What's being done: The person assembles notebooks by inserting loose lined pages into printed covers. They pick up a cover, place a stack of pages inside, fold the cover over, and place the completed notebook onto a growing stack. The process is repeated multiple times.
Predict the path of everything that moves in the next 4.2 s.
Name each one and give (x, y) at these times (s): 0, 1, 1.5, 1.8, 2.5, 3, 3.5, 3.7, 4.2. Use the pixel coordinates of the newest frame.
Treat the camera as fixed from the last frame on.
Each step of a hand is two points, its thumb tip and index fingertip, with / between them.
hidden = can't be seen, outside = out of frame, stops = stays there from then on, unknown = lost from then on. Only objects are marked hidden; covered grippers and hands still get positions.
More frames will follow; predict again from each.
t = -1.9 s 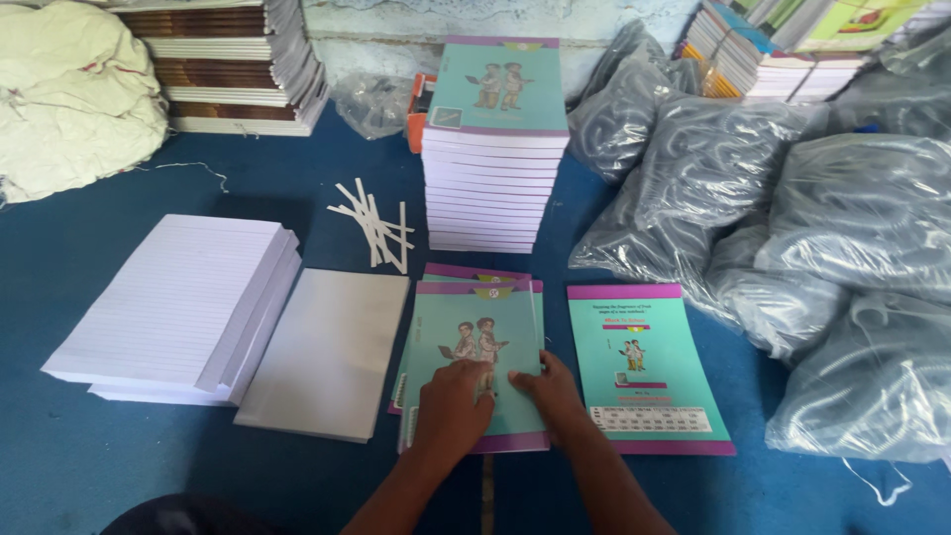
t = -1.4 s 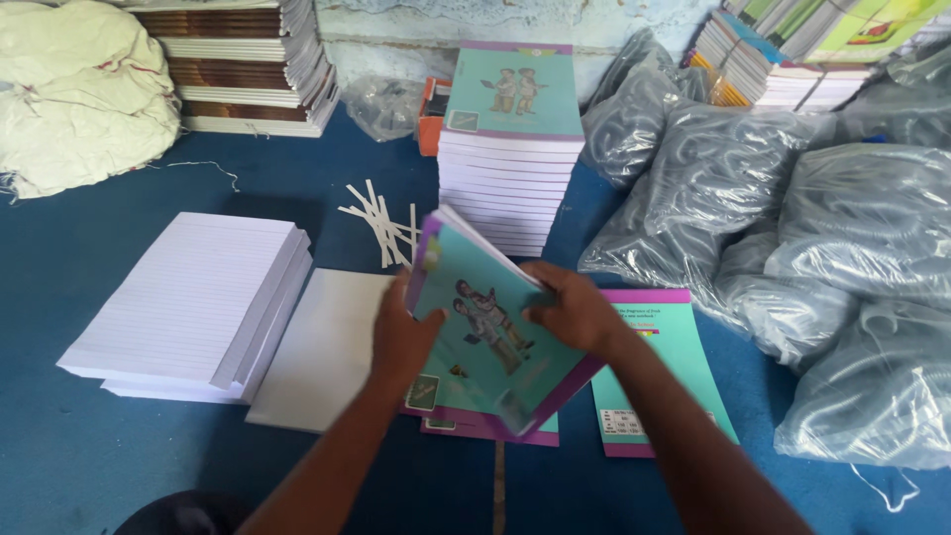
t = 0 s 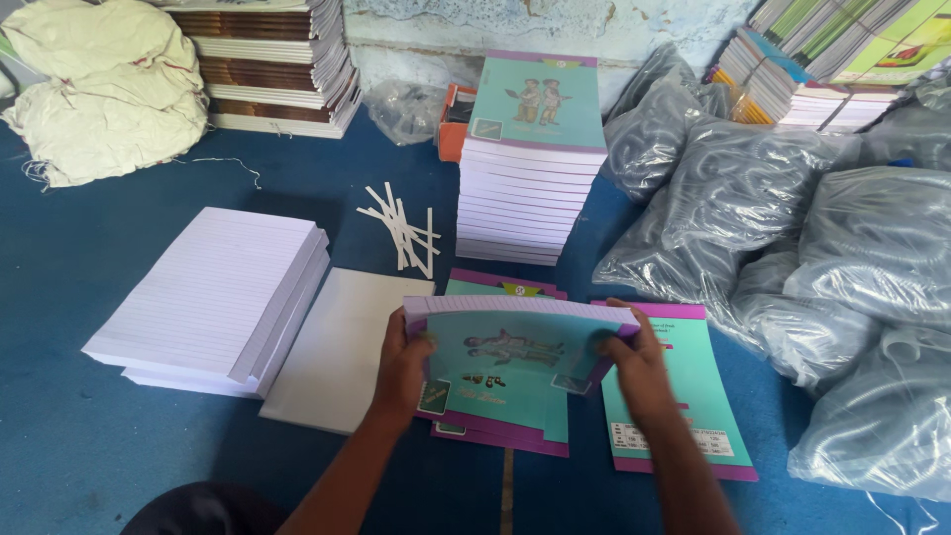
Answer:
teal notebook with lined pages: (517, 351) (514, 348) (517, 346) (516, 344) (515, 350) (508, 352) (498, 352) stops
left hand: (427, 341)/(428, 311) (426, 342)/(436, 329) (427, 340)/(425, 309) (427, 337)/(431, 315) (427, 341)/(433, 328) stops
right hand: (603, 342)/(606, 300) (601, 344)/(595, 329) (602, 344)/(598, 312) (600, 341)/(595, 325) (594, 348)/(589, 334) (584, 332)/(591, 302) (528, 345)/(537, 314) (507, 342)/(502, 302) (484, 348)/(484, 328)

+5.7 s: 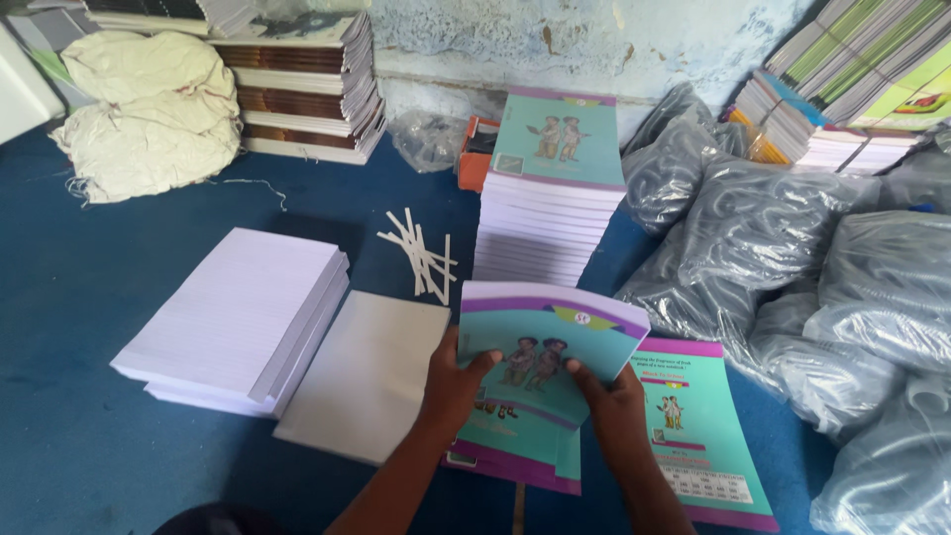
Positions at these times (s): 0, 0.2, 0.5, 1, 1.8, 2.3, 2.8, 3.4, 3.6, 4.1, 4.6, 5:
teal notebook with lined pages: (541, 357) (540, 357) (539, 359) (538, 360) (534, 359) (530, 356) (536, 319) (566, 154) (569, 122) (559, 110) (552, 129) (555, 133)
left hand: (499, 352)/(487, 339) (497, 356)/(477, 334) (488, 362)/(473, 335) (488, 356)/(475, 339) (476, 362)/(465, 353) (475, 361)/(465, 346) (480, 306)/(477, 304) (512, 126)/(503, 131) (520, 96)/(510, 102) (516, 86)/(503, 91) (516, 112)/(502, 114) (514, 115)/(502, 118)
right hand: (573, 364)/(581, 353) (568, 369)/(581, 358) (570, 372)/(589, 348) (571, 372)/(583, 349) (582, 387)/(579, 374) (585, 389)/(583, 370) (608, 350)/(601, 337) (647, 154)/(640, 162) (638, 114)/(633, 126) (615, 103)/(614, 112) (604, 127)/(602, 134) (606, 127)/(608, 132)

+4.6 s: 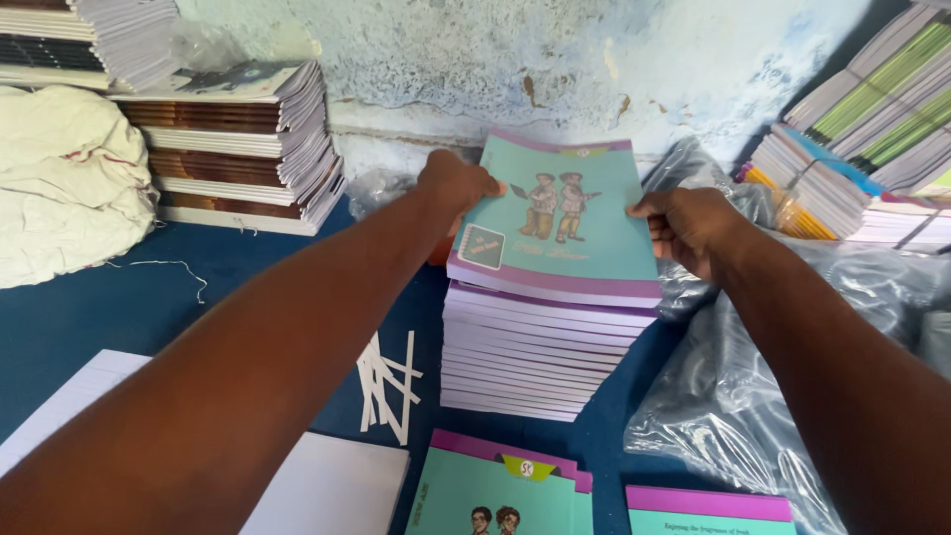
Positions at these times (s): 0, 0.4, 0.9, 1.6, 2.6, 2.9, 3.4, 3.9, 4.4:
left hand: (505, 185)/(486, 185) (503, 190)/(486, 191) (501, 188)/(484, 191) (500, 192)/(482, 194) (512, 192)/(486, 195) (510, 183)/(483, 196) (428, 165)/(437, 204) (398, 285)/(398, 313) outside
right hand: (633, 207)/(629, 215) (634, 204)/(637, 210) (633, 212)/(630, 218) (632, 218)/(638, 223) (665, 257)/(642, 240) (630, 241)/(628, 239) (681, 210)/(682, 248) (708, 316)/(694, 337) outside

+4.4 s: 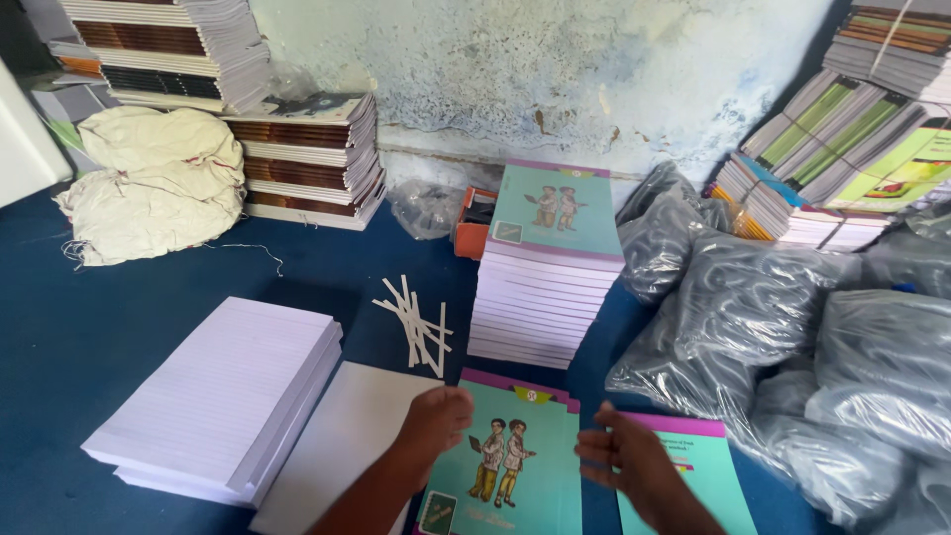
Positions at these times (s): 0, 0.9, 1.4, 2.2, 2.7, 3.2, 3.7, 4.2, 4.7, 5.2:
bundle of loose lined pages: (215, 389) (215, 389) (215, 389) (215, 389) (215, 389) (215, 389) (215, 389) (230, 377) stops
teal printed front cover: (502, 458) (510, 460) (516, 471) (514, 477) stops
left hand: (467, 401)/(471, 404) outside/(449, 502) outside/(460, 525) outside/(450, 529) (324, 462)/(324, 458) (271, 446)/(239, 428) (261, 432)/(240, 428) (265, 424)/(240, 425) stops
right hand: (609, 408)/(597, 419) outside/(582, 534) outside outside outside outside stops

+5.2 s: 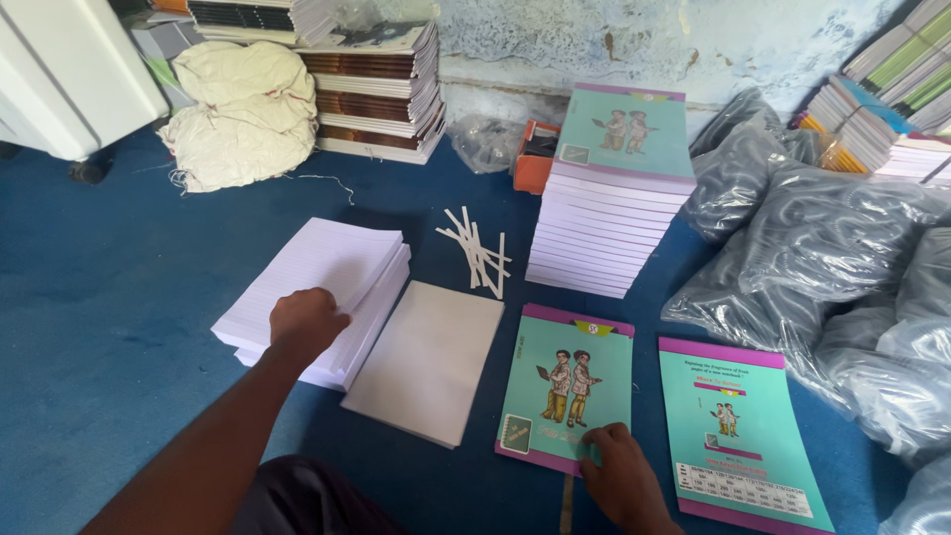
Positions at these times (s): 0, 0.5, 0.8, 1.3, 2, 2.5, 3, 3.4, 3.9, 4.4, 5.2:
bundle of loose lined pages: (312, 287) (306, 285) (302, 279) (296, 270) (303, 270) (299, 271) (337, 261) (439, 304) (525, 377) (515, 395) (514, 383)
left hand: (351, 320)/(332, 322) (342, 318)/(331, 309) (339, 316)/(333, 310) (341, 314)/(330, 307) (341, 304)/(322, 310) (241, 266)/(243, 275) (291, 260)/(282, 262) (401, 291)/(410, 309) (473, 376)/(482, 386) (476, 397)/(471, 392) (479, 402)/(473, 384)
right hand: (585, 461)/(589, 444) (493, 368)/(499, 358) (418, 305)/(412, 306) (366, 282)/(366, 297) (341, 293)/(346, 306) (342, 298)/(359, 290) (396, 285)/(404, 273) (506, 336)/(511, 321) (591, 409)/(595, 396) (580, 424)/(584, 412) (586, 411)/(581, 415)

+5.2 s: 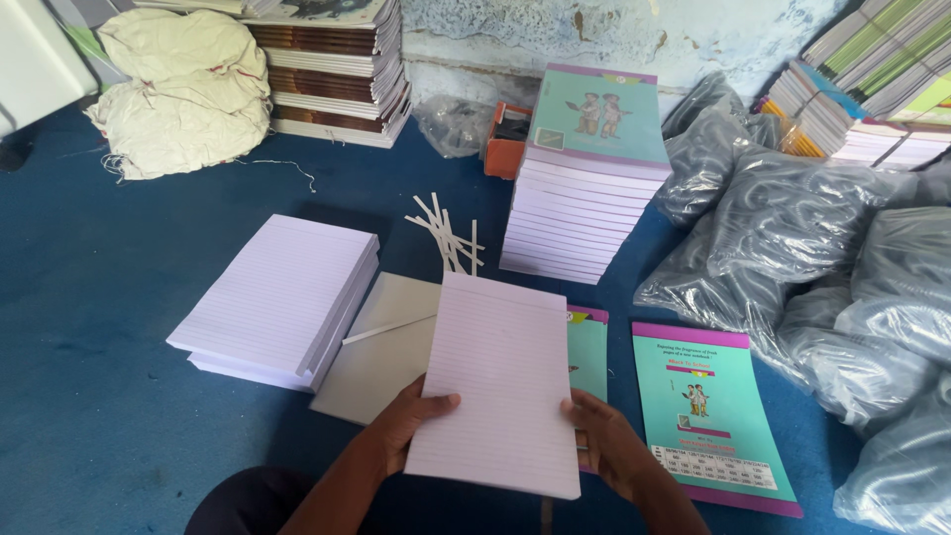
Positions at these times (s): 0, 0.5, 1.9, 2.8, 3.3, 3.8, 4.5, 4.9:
bundle of loose lined pages: (498, 379) (493, 375) (504, 372) (524, 395) stops
teal printed front cover: (585, 364) (585, 364) (691, 338) (540, 376) (540, 379) (532, 383) stops
left hand: (461, 398)/(453, 378) (457, 397)/(447, 374) (472, 387)/(464, 373) (496, 397)/(485, 385) (472, 374)/(483, 387) (461, 373)/(481, 386) stops
right hand: (567, 400)/(560, 402) (576, 428)/(625, 422) (726, 428)/(738, 397) (592, 421)/(590, 431) (587, 427)/(586, 435) (580, 428)/(582, 438) (571, 434)/(580, 448) (570, 435)/(584, 454)

